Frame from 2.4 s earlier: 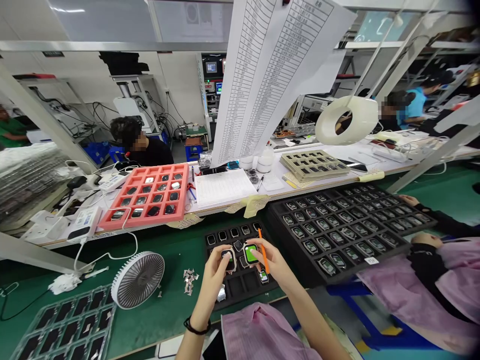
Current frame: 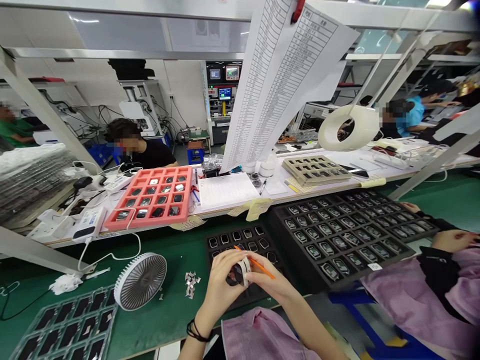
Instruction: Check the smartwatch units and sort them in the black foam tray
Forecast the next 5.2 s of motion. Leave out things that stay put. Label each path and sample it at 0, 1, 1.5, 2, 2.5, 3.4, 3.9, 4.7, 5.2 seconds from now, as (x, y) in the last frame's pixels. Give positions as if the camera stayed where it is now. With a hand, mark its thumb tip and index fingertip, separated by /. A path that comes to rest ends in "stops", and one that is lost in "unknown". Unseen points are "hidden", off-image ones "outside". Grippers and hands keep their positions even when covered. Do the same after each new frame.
orange stick tool: (259, 266) (277, 265) (273, 268) (276, 270) (280, 268) (290, 265) (288, 263) (284, 263) (281, 266)
silver smartwatch unit: (239, 273) (233, 263) (230, 265) (233, 264) (240, 260) (241, 282) hidden hidden hidden
silver smartwatch unit: (245, 269) (238, 261) (235, 262) (238, 262) (244, 259) (253, 281) hidden hidden hidden
left hand: (247, 275)/(248, 257) (241, 269)/(237, 250) (237, 268)/(235, 249) (240, 267)/(238, 249) (246, 266)/(243, 248) (254, 288)/(251, 276) (259, 284)/(260, 271) (265, 274)/(267, 274) (263, 265)/(268, 269)
right hand: (245, 277)/(237, 257) (280, 251)/(259, 269) (272, 253)/(253, 270) (275, 255)/(256, 275) (279, 254)/(261, 272) (283, 269)/(278, 270) (283, 266)/(277, 265) (277, 262)/(276, 266) (272, 263)/(273, 268)

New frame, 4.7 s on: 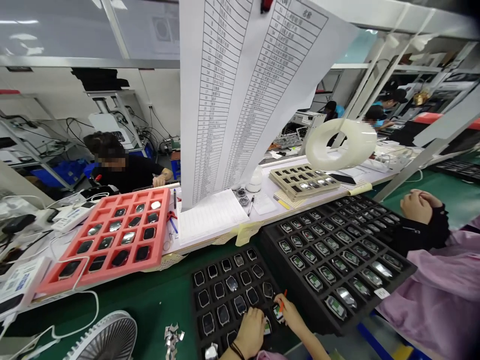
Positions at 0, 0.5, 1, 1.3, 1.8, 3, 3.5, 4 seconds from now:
orange stick tool: (283, 299) (280, 305) (283, 308) (269, 305) (267, 308) (266, 320) (264, 328) (262, 330)
silver smartwatch unit: (266, 326) (263, 320) (249, 315) (242, 309) (233, 319) (225, 334) (222, 329) (221, 332)
silver smartwatch unit: (278, 312) (274, 312) (278, 313) (261, 315) (253, 327) (247, 343) (245, 355) (242, 351)
left hand: (263, 321)/(265, 319) (260, 310)/(265, 311) (248, 304)/(250, 302) (247, 312)/(244, 294) (229, 321)/(234, 298) outside/(228, 304) (231, 355)/(223, 303) (219, 342)/(223, 305)
right hand: (275, 299)/(275, 304) (270, 301)/(271, 307) (275, 299)/(273, 305) (261, 308)/(257, 298) (255, 308)/(248, 304) (250, 337)/(244, 309) outside/(242, 317) (246, 352)/(239, 318)

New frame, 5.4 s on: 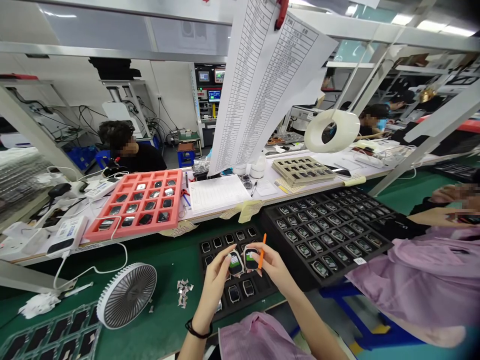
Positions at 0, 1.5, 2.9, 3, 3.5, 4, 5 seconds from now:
silver smartwatch unit: (234, 262) (234, 262) (233, 260) (234, 261) (237, 260) (241, 265) (240, 271)
left hand: (232, 255)/(236, 247) (235, 253)/(239, 248) (237, 257)/(236, 246) (236, 255)/(237, 246) (232, 253)/(235, 244) (247, 272)/(244, 248) (237, 276)/(245, 255)
right hand: (252, 254)/(246, 249) (253, 249)/(249, 249) (249, 260)/(245, 247) (252, 260)/(247, 246) (259, 256)/(250, 243) (255, 253)/(246, 247) (247, 267)/(236, 258)

